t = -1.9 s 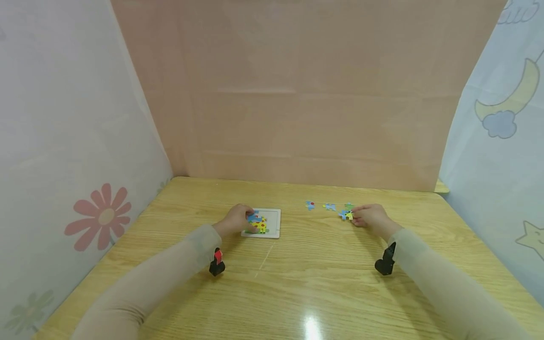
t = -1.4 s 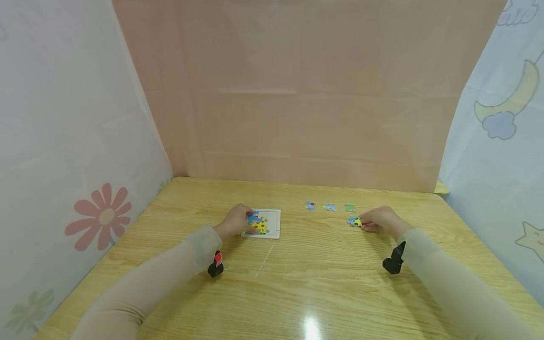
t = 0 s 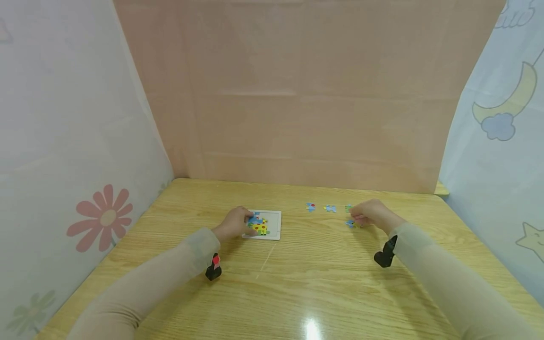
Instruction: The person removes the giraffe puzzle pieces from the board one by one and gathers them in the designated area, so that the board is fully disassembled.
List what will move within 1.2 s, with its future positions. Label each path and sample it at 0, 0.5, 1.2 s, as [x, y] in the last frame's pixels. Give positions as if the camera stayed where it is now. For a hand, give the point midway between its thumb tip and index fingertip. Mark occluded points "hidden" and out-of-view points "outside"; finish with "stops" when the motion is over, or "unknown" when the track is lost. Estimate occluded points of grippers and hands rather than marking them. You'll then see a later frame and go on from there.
right hand: [357, 214] [338, 209] [319, 204]

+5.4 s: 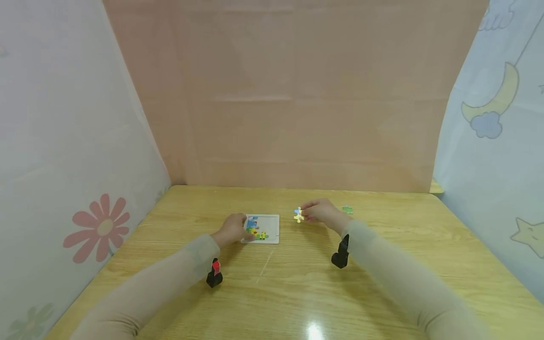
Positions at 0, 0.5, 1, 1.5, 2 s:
yellow spotted puzzle piece with a blue corner: [298, 215] [320, 220] [331, 224] stops
right hand: [306, 213] [328, 218] [338, 223] stops

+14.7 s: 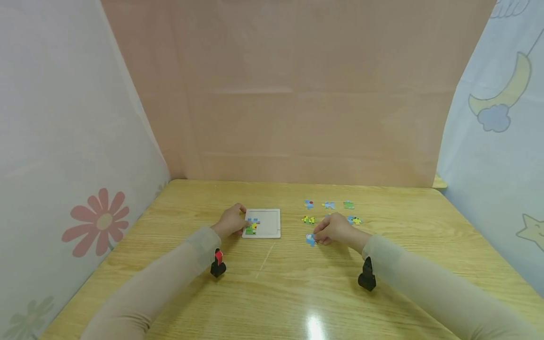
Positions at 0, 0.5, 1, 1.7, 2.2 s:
right hand: [319, 239] [320, 235] [316, 223] [299, 216] [289, 212]

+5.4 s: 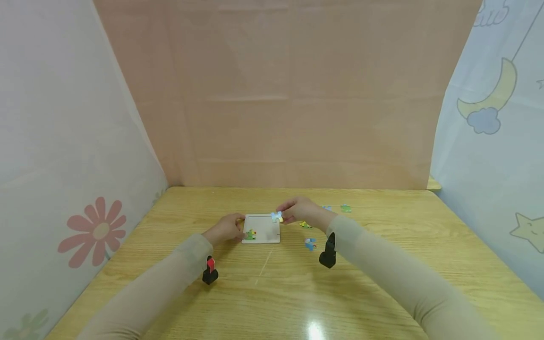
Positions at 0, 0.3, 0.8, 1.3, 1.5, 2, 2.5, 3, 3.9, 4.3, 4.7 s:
blue puzzle piece with yellow and green corners: [277, 217] [287, 217] [299, 219] [314, 226] [319, 232] [333, 242] [333, 242] [332, 243] [332, 243] [332, 243] hidden
right hand: [283, 216] [294, 217] [307, 219] [322, 226] [328, 232] [342, 243] [342, 242] [344, 240] [318, 229] [298, 224] [286, 223]

